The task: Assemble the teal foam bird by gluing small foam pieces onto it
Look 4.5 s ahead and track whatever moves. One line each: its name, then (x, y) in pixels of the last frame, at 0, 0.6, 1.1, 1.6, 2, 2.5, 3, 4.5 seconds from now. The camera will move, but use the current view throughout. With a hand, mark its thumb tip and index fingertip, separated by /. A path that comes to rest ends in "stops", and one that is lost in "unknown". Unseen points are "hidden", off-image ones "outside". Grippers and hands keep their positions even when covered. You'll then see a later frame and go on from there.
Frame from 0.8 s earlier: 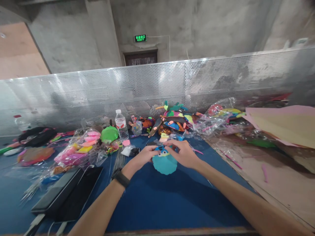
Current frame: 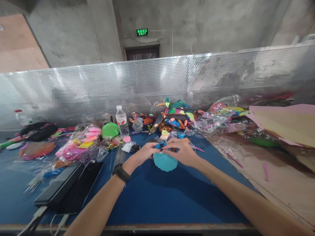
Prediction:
right hand: (165, 151)/(162, 150) (164, 150)/(163, 150) (165, 149)/(163, 149) (165, 150)/(163, 149) (166, 149)/(165, 150) (167, 149)/(166, 150) (170, 146)/(169, 144) (165, 147)/(168, 153)

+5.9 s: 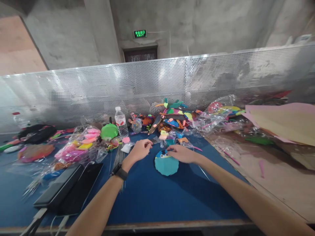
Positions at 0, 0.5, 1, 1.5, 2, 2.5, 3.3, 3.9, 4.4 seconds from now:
teal foam bird: (166, 163) (166, 163) (166, 163) (166, 163) (169, 171) (172, 180) (170, 171) (164, 161) (158, 152)
left hand: (153, 145)/(154, 146) (149, 153)/(152, 152) (161, 149)/(161, 149) (162, 153)/(163, 152) (163, 156)/(165, 158) (168, 186)/(171, 160) (164, 189)/(167, 154) (165, 155)/(165, 151) (160, 142)/(162, 144)
right hand: (167, 152)/(165, 153) (167, 150)/(169, 154) (162, 153)/(161, 151) (165, 145)/(174, 153) (166, 143)/(170, 152) (166, 143)/(170, 151) (166, 146)/(171, 154) (165, 145)/(170, 153) (166, 144)/(169, 146)

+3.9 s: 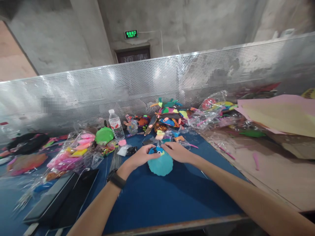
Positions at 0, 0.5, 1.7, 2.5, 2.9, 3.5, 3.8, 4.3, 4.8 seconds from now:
teal foam bird: (160, 162) (154, 152) (151, 159) (147, 170) stops
left hand: (162, 155)/(161, 151) (156, 142)/(158, 145) (156, 148)/(157, 149) (156, 153)/(159, 153) (160, 160)/(160, 154) (157, 166)/(158, 158) (157, 161)/(158, 158) (157, 153)/(158, 155) (158, 151)/(160, 154)
right hand: (161, 145)/(167, 153) (163, 144)/(166, 146) (162, 145)/(165, 152) (160, 150)/(163, 155) (159, 152)/(162, 156) (160, 156)/(163, 158) (160, 157)/(163, 159) (160, 154)/(163, 157) (160, 152)/(159, 151)

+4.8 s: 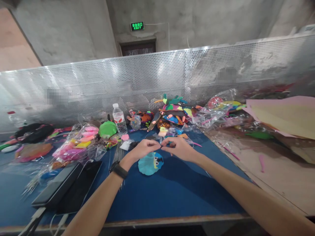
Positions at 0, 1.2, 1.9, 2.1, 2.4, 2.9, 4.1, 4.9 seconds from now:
left hand: (161, 147)/(162, 150) (161, 153)/(161, 154) (162, 153)/(161, 156) (161, 149)/(161, 152) (161, 143)/(161, 148) (163, 144)/(164, 146) (157, 145)/(156, 151) (154, 141)/(154, 146)
right hand: (163, 148)/(162, 147) (165, 151)/(165, 154) (164, 152)/(171, 159) (167, 150)/(163, 152) (163, 147)/(160, 144) (164, 144)/(161, 144) (162, 184)/(166, 186) (160, 171)/(165, 171)

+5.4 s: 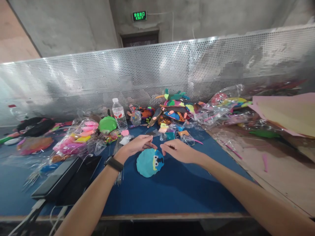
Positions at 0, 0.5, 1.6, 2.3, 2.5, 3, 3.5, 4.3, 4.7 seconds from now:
teal foam bird: (149, 163) (149, 163) (149, 163) (149, 163) (148, 162) (148, 161) (147, 159) (154, 152) (155, 152)
left hand: (154, 137)/(152, 142) (154, 136)/(153, 142) (155, 137)/(153, 144) (156, 136)/(153, 144) (156, 136)/(154, 144) (156, 136)/(153, 143) (155, 134)/(154, 141) (162, 140)/(162, 144) (165, 146)/(165, 148)
right hand: (161, 147)/(165, 157) (159, 154)/(160, 161) (162, 151)/(159, 154) (161, 159)/(165, 161) (161, 157)/(165, 162) (162, 157)/(168, 162) (159, 153)/(168, 159) (162, 141)/(171, 149) (163, 141)/(171, 149)

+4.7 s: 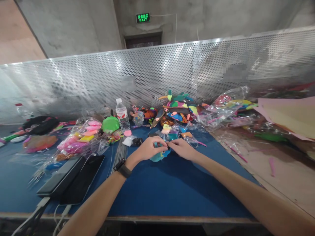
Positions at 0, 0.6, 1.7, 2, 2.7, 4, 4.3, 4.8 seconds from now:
teal foam bird: (159, 153) (157, 154) (158, 155) (158, 154) (160, 146) (166, 149) stops
left hand: (168, 148)/(168, 149) (167, 151)/(168, 149) (166, 152)/(167, 150) (166, 151)/(168, 151) (159, 136)/(159, 139) (163, 138)/(166, 137) (164, 142)/(166, 137) (162, 137)/(165, 138)
right hand: (166, 142)/(174, 151) (165, 144)/(175, 153) (165, 143)/(177, 150) (166, 144)/(177, 151) (171, 134)/(178, 144) (169, 137)/(168, 143) stops

